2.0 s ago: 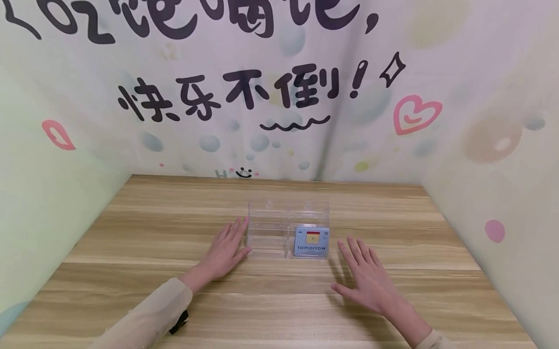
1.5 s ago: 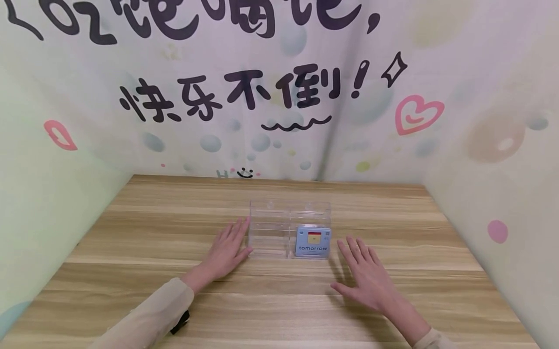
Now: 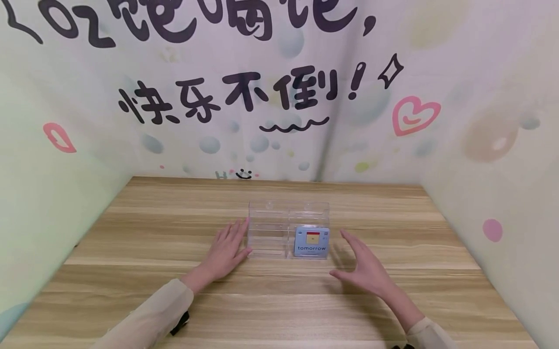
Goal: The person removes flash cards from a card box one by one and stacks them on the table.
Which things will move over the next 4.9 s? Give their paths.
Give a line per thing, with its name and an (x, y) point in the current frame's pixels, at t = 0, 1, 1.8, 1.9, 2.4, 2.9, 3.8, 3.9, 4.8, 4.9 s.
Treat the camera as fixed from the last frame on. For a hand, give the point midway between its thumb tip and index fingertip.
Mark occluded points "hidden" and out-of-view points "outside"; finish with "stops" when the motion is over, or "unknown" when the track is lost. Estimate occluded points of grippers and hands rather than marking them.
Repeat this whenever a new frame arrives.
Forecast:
right hand: (335, 250) (335, 240) (334, 236) (333, 235) (330, 235) (329, 235) (327, 235) stops

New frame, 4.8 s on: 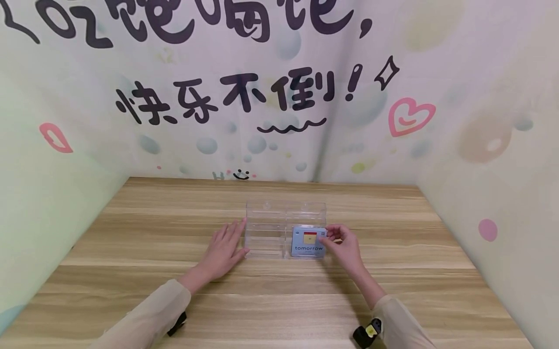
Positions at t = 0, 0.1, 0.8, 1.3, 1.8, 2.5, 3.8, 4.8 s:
blue "tomorrow" flash card: (309, 241) (309, 241) (310, 239) (312, 237) (317, 238) (326, 246) (338, 270) (344, 279)
right hand: (321, 234) (321, 234) (323, 232) (326, 226) (328, 224) (334, 229) (345, 250) (351, 258)

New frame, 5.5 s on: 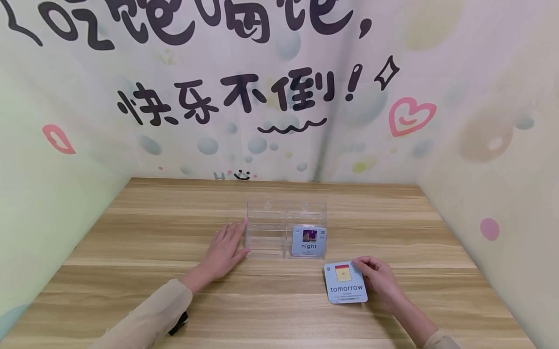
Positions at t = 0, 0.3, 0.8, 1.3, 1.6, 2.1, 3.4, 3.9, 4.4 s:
right hand: (352, 262) (352, 261) (355, 262) (357, 263) (358, 263) (358, 264) (362, 251) (356, 252) (348, 252)

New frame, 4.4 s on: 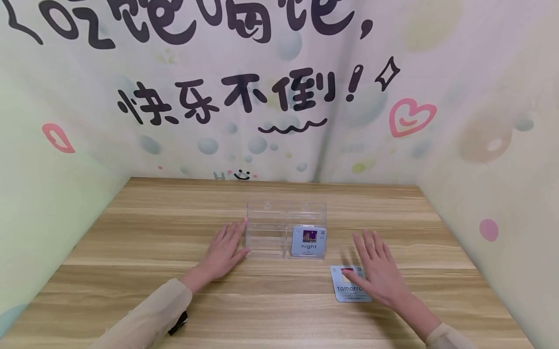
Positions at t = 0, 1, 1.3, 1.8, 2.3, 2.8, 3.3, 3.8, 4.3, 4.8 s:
right hand: (348, 252) (330, 250) (327, 249) (323, 246) (321, 242) (321, 238) (322, 238) stops

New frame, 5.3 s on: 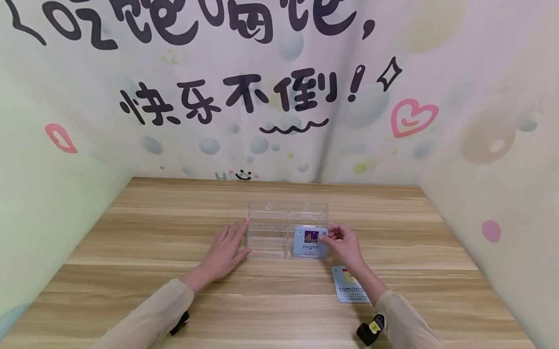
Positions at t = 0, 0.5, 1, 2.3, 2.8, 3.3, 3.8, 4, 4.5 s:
blue "night" flash card: (311, 242) (312, 242) (313, 240) (320, 241) (321, 248) (327, 255) (339, 266) (346, 270) (352, 276)
right hand: (322, 234) (322, 234) (325, 231) (326, 226) (328, 230) (335, 236) (346, 246) (352, 250) (359, 254)

